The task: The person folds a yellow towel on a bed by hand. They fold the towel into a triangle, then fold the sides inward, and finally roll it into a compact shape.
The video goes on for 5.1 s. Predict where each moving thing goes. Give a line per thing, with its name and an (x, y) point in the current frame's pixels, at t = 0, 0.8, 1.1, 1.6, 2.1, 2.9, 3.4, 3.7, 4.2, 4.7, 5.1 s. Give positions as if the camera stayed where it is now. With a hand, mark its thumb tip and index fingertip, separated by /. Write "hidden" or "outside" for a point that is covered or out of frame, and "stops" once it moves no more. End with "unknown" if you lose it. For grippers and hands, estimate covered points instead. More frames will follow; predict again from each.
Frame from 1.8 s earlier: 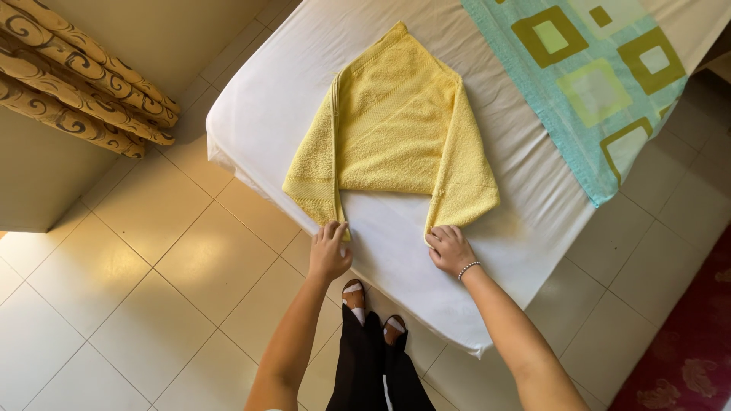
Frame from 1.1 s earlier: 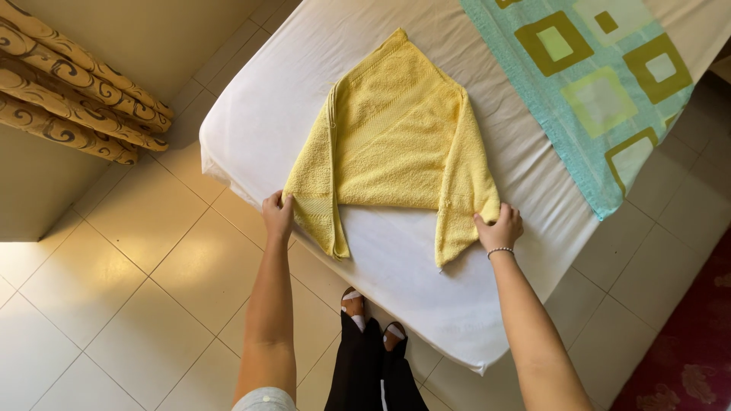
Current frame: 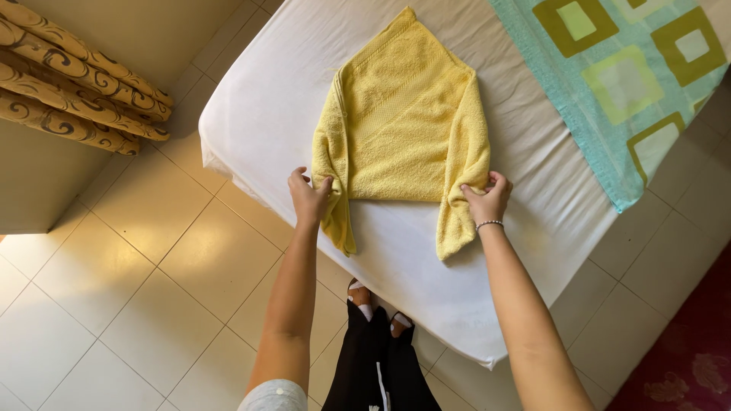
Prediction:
yellow towel: (400, 135) (398, 127) (402, 128) (400, 126) (403, 124) (405, 125) (403, 126) (406, 111) (412, 116) stops
left hand: (328, 177)/(303, 169) (350, 173)/(340, 141) (374, 156)/(369, 144) (360, 145)/(336, 114) (377, 143)/(361, 108) (388, 124)/(388, 119) (392, 125)/(360, 101) (406, 110)/(386, 90) (426, 133)/(402, 89) (396, 120)/(377, 84) (402, 129)/(384, 103)
right hand: (460, 186)/(486, 174) (425, 177)/(436, 167) (441, 161)/(459, 138) (436, 149)/(459, 127) (419, 146)/(436, 116) (419, 118)/(427, 100) (410, 119)/(437, 94) (410, 119)/(419, 91) (440, 85)/(409, 85) (424, 96)/(424, 83) (407, 127)/(434, 88)

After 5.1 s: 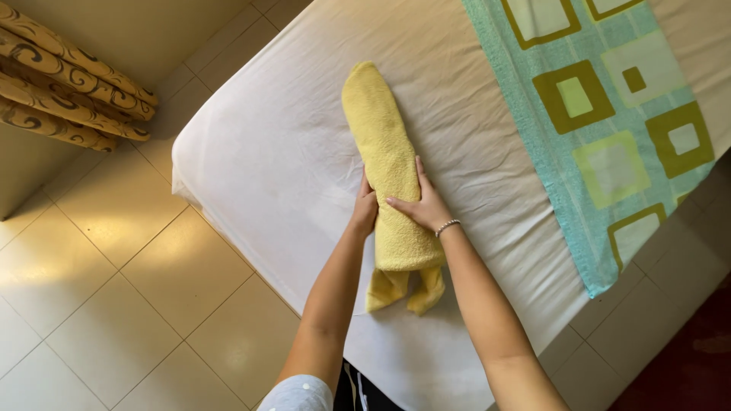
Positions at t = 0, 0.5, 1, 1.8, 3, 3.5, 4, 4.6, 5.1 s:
yellow towel: (392, 180) (385, 187) (386, 186) (386, 184) (387, 186) (388, 187) (394, 209) stops
left hand: (386, 189)/(371, 158) (395, 230)/(362, 203) (417, 302)/(376, 263) (388, 305)/(385, 284) (348, 299)/(341, 276) (398, 297)/(376, 281) (378, 321)/(390, 312) (342, 291)/(349, 285) (335, 260)/(337, 252)
right hand: (388, 197)/(423, 155) (393, 222)/(422, 180) (415, 284)/(439, 241) (456, 283)/(444, 270) (475, 241)/(475, 242) (427, 296)/(450, 251) (469, 292)/(448, 272) (476, 266)/(477, 240) (441, 203)/(444, 199)

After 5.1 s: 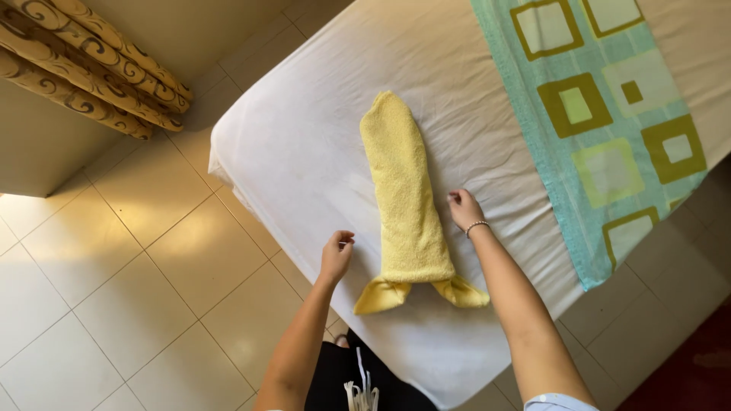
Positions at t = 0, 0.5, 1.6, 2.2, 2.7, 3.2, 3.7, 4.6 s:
left hand: (349, 241)/(351, 235) (382, 163)/(373, 145) (370, 123)/(359, 120) (366, 109)/(372, 114) (354, 105)/(351, 102) (364, 133)/(356, 126) (359, 154)/(356, 150) (408, 299)/(392, 279)
right hand: (448, 196)/(451, 193) (410, 143)/(421, 133) (397, 106)/(400, 122) (382, 87)/(380, 95) (385, 88)/(387, 97) (406, 98)/(409, 100) (412, 150)/(417, 147) (431, 288)/(447, 257)

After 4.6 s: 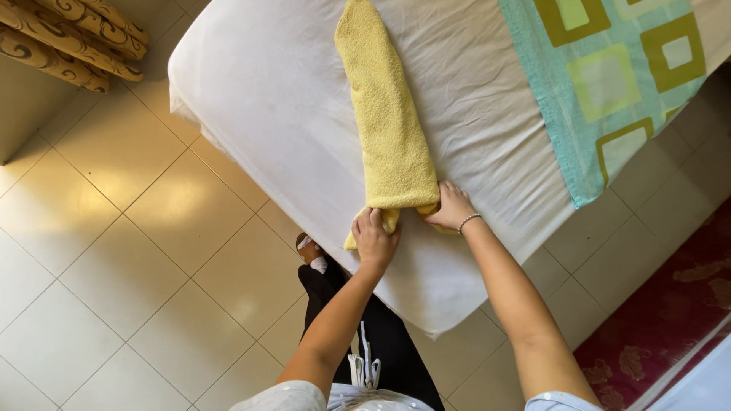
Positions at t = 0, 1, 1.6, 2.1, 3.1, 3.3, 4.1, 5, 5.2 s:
yellow towel: (387, 120) (388, 123) (387, 121) (389, 123) (387, 131) (384, 129) (384, 138) (388, 130) (388, 126)
left hand: (397, 228)/(380, 209) (368, 212)/(375, 204) (336, 199)/(327, 183) (333, 223)/(325, 217) (322, 204)/(325, 206) (322, 219)/(323, 214) (342, 231)/(335, 209) (359, 203)/(370, 212) (352, 195)/(330, 201)
right hand: (420, 217)/(436, 185) (448, 199)/(437, 181) (473, 185)/(478, 155) (491, 174)/(487, 175) (372, 199)/(368, 189) (341, 246)/(337, 218) (337, 212)/(342, 213) (448, 179)/(450, 193) (450, 183)/(470, 197)

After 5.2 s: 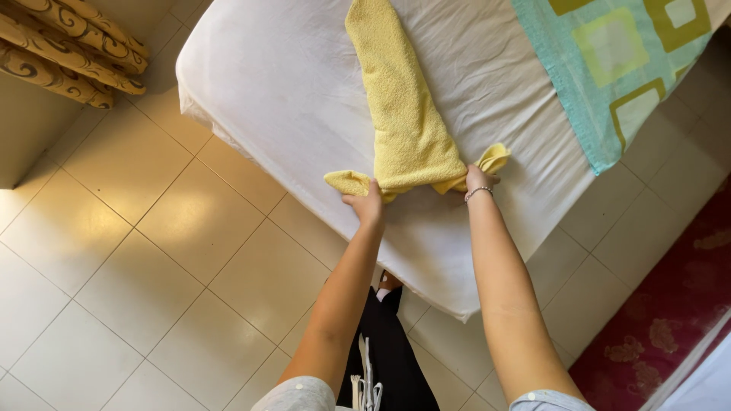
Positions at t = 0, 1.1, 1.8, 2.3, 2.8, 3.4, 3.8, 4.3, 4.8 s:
left hand: (371, 180)/(348, 189) (365, 195)/(337, 188) (339, 188)/(324, 177) (379, 226)/(386, 236) (388, 221)/(366, 186) (397, 213)/(404, 207) (379, 210)/(395, 209) (365, 205)/(380, 198) (367, 200)/(373, 184)
right hand: (467, 162)/(486, 174) (476, 158)/(501, 145) (517, 172)/(523, 164) (514, 200)/(513, 186) (461, 197)/(466, 169) (466, 178)/(458, 164) (482, 180)/(469, 166) (488, 173)/(473, 168) (498, 158)/(485, 140)

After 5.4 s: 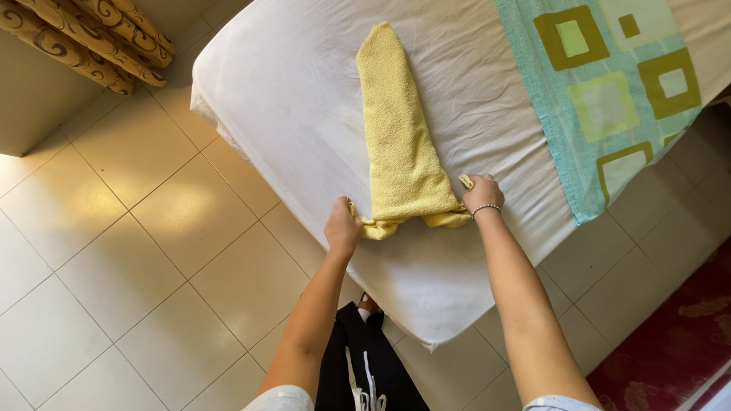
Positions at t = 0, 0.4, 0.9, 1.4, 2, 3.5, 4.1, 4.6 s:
yellow towel: (397, 135) (397, 137) (400, 153) (400, 153) (400, 153) hidden hidden hidden
left hand: (354, 215)/(348, 202) (353, 213)/(327, 198) (343, 216)/(315, 186) (382, 221)/(374, 181) outside outside outside outside
right hand: (467, 192)/(469, 177) (466, 192)/(495, 175) (481, 238)/(521, 213) (506, 344)/(577, 328) outside outside outside outside

